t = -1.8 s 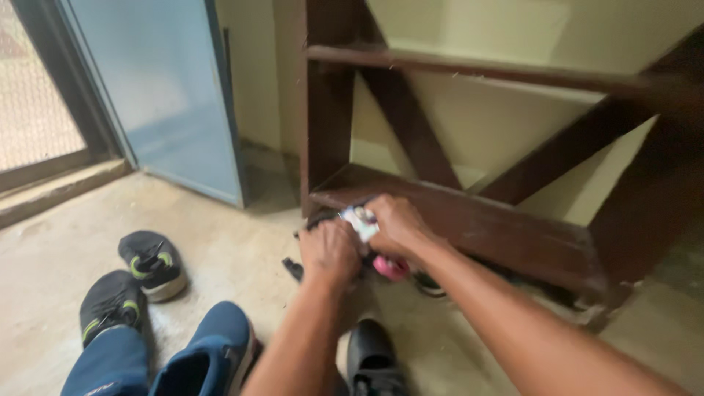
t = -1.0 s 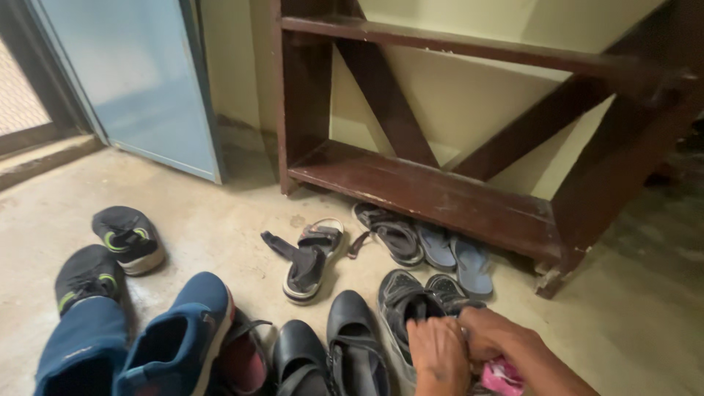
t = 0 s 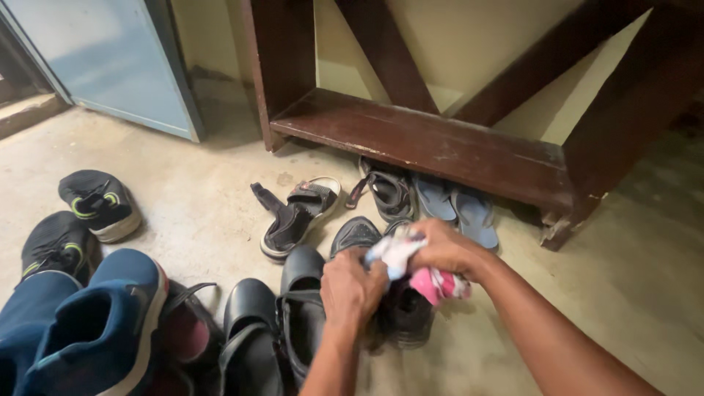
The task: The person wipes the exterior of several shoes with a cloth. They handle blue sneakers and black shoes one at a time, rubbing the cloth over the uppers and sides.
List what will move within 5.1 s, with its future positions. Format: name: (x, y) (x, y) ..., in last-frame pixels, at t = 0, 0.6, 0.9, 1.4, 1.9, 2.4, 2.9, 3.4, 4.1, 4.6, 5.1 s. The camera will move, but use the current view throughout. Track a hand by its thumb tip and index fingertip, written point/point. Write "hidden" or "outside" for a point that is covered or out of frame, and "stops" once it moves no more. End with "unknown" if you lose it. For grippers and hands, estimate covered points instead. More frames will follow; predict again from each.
pink, white and blue cloth: (412, 264) (372, 228) (343, 240) (341, 244) (279, 290) (269, 249) (340, 254) (331, 228) (316, 278) (313, 271) (418, 260)
black lace-up sneaker, left foot: (356, 259) (351, 280) (351, 280) (351, 280) (351, 280) (351, 280) (356, 324) (354, 331) (369, 350) (367, 354) (344, 325)
left hand: (378, 265)/(364, 256) (399, 292)/(342, 251) (395, 293)/(327, 246) (365, 304)/(315, 273) (350, 353)/(322, 300) (319, 314)/(285, 262) (357, 282)/(342, 268) (382, 302)/(302, 264) (390, 312)/(329, 277) (394, 326)/(361, 276) (420, 302)/(364, 269)
right hand: (402, 271)/(395, 254) (371, 241)/(374, 235) (351, 261)/(351, 245) (365, 266)/(353, 249) (307, 296)/(304, 290) (300, 242)/(294, 238) (381, 276)/(355, 260) (359, 246)/(354, 230) (342, 284)/(328, 273) (337, 293)/(331, 275) (431, 273)/(423, 262)

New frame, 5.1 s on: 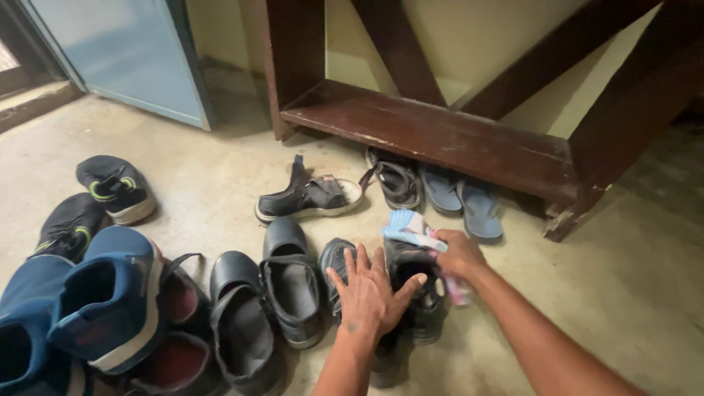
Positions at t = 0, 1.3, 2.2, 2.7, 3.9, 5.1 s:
pink, white and blue cloth: (424, 240) (422, 258) (413, 233) (441, 278) (435, 261) (441, 281)
black lace-up sneaker, right foot: (416, 284) (416, 284) (416, 284) (416, 284) (416, 284) (403, 271)
left hand: (426, 276)/(372, 245) (410, 269)/(362, 246) (412, 271)/(368, 248) (411, 272)/(367, 242) (411, 271)/(373, 245) (386, 290)/(362, 251)
right hand: (435, 253)/(428, 242) (420, 257)/(429, 257) (423, 223)/(421, 212) (434, 266)/(433, 250) (432, 254)/(438, 249) (420, 276)/(421, 268)

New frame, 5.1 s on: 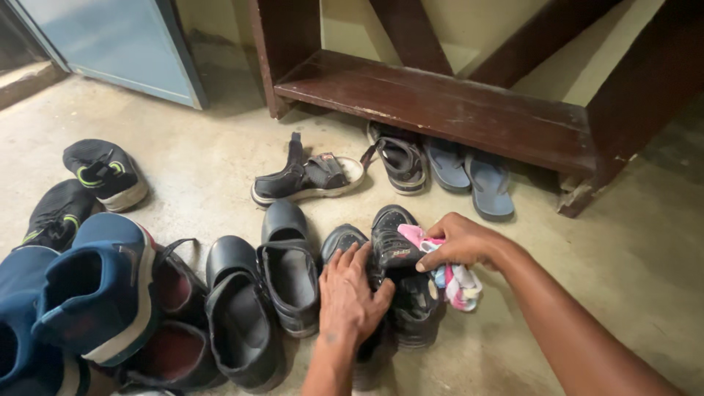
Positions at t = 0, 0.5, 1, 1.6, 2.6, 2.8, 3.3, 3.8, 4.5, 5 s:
pink, white and blue cloth: (449, 273) (425, 225) (426, 232) (421, 253) (366, 212) (368, 220) (364, 228) (353, 288) (379, 261) (395, 246)
black lace-up sneaker, left foot: (352, 286) (358, 278) (345, 244) (345, 246) (365, 260) (360, 249) (361, 262) (353, 239) stops
black lace-up sneaker, right foot: (406, 275) (410, 259) (403, 256) stops
left hand: (390, 285)/(363, 244) (416, 270)/(373, 224) (349, 273)/(340, 210) (374, 279)/(366, 228) (390, 297)/(340, 248) (395, 299)/(334, 239) (372, 283)/(353, 234) (334, 242)/(336, 221) (370, 255)/(353, 233) (370, 247)/(347, 234)
right hand: (425, 268)/(427, 260) (418, 245)/(422, 223) (410, 259)/(417, 235) (407, 277)/(422, 268) (393, 211)/(385, 191) (392, 234)/(377, 214) (382, 213)/(373, 209) (376, 305)/(338, 302) (389, 292)/(383, 279) (403, 262)/(399, 255)

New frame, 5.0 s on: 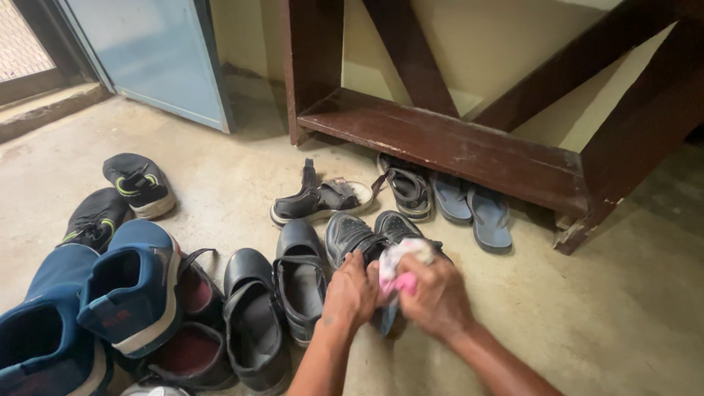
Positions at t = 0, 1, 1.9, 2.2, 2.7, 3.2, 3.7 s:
pink, white and blue cloth: (401, 267) (411, 240) (436, 282) (434, 261) (426, 277) (471, 248) (381, 234)
left hand: (378, 269)/(357, 256) (400, 292)/(347, 241) (415, 324)/(348, 239) (406, 329)/(350, 243) (405, 326)/(351, 243) (415, 300)/(350, 244) (396, 277)/(365, 238)
right hand: (409, 282)/(405, 276) (425, 273)/(414, 253) (433, 290)/(449, 282) (447, 266)/(464, 268) (428, 296)/(450, 293) (475, 261)/(489, 250) (413, 240)/(400, 231)

